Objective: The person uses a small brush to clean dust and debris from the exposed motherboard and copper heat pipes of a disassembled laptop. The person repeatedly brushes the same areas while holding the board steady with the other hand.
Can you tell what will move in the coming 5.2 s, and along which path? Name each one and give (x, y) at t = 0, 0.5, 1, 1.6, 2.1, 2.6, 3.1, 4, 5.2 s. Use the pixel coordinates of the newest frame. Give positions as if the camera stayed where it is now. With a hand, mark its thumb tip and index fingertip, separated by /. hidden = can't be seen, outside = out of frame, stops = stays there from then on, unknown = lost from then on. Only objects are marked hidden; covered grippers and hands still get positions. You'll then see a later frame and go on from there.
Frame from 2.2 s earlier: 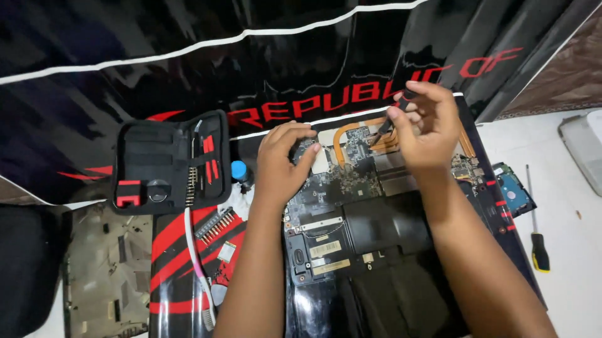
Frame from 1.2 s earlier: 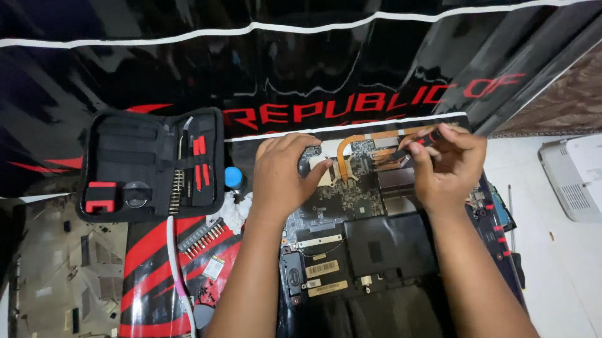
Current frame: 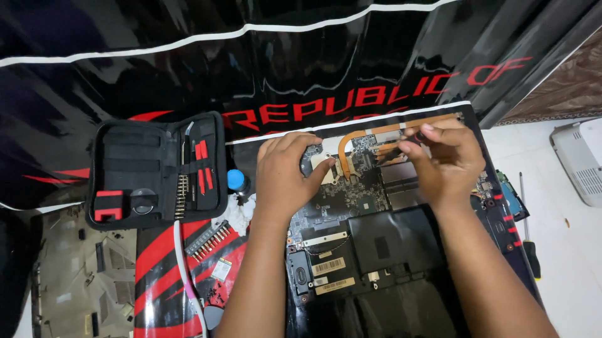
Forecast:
small black and red precision screwdriver: (406, 145) (401, 145) (401, 145) (402, 147) (394, 149) (389, 152) (386, 154) (391, 137) (391, 145)
right hand: (402, 142)/(423, 132) (399, 143)/(420, 128) (392, 149)/(418, 129) (402, 146)/(404, 135) (397, 151)/(401, 139) (398, 150)/(399, 140) (384, 161)/(380, 135) (388, 149)/(395, 116) (397, 145)/(405, 123)

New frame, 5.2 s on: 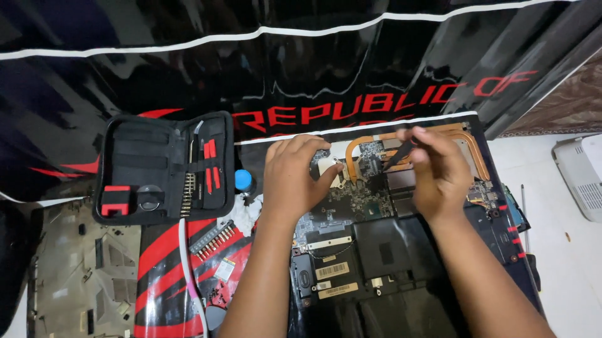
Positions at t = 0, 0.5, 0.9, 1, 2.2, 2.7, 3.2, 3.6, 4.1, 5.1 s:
small black and red precision screwdriver: (402, 151) (406, 155) (406, 154) (410, 152) (408, 153) (407, 156) (414, 154) (403, 156) (412, 152) (413, 150)
right hand: (408, 151)/(416, 131) (397, 155)/(422, 136) (396, 156)/(423, 139) (399, 156)/(426, 139) (400, 154)/(430, 140) (398, 155)/(429, 143) (409, 150)/(437, 148) (388, 165)/(426, 139) (400, 154)/(432, 138) (403, 151)/(430, 138)

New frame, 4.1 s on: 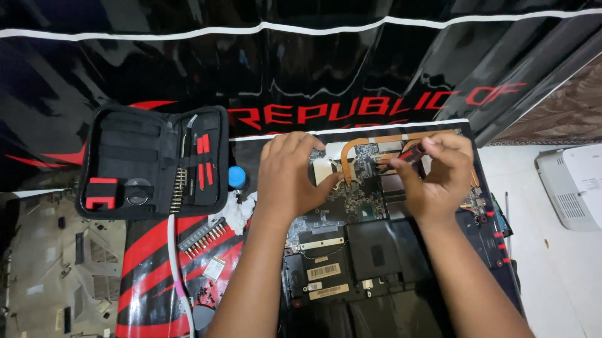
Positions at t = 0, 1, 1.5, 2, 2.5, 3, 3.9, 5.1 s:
right hand: (396, 157)/(428, 143) (399, 155)/(426, 143) (406, 153)/(429, 142) (409, 151)/(429, 141) (409, 153)/(427, 142) (405, 154)/(429, 142) stops

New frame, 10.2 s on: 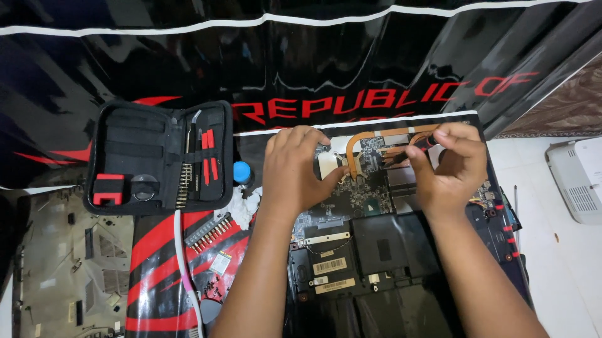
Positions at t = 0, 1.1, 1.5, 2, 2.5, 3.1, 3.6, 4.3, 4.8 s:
right hand: (412, 147)/(440, 139) (416, 144)/(435, 133) (418, 144)/(436, 134) (410, 145)/(437, 135) (402, 152)/(437, 134) (407, 148)/(437, 133) (410, 145)/(438, 130) (402, 150)/(432, 130) (410, 148)/(432, 129)

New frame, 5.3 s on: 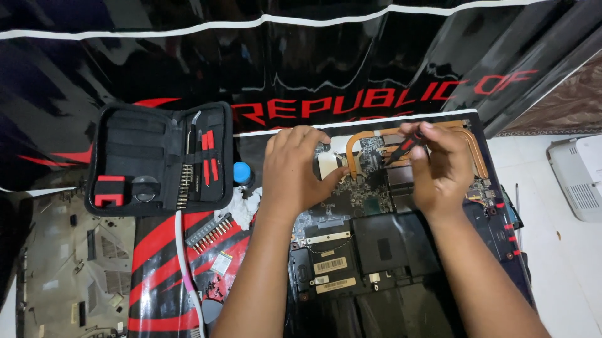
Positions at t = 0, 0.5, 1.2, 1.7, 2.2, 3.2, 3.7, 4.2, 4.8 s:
left hand: (339, 172)/(330, 142) (338, 172)/(350, 162) (323, 157)/(325, 135) (349, 168)/(343, 136) (341, 166)/(345, 140) (329, 156)/(343, 142) (337, 161)/(342, 144) (348, 172)/(349, 146) (352, 178)/(338, 148)
right hand: (410, 148)/(425, 126) (404, 149)/(428, 129) (408, 149)/(431, 129) (415, 146)/(434, 129) stops

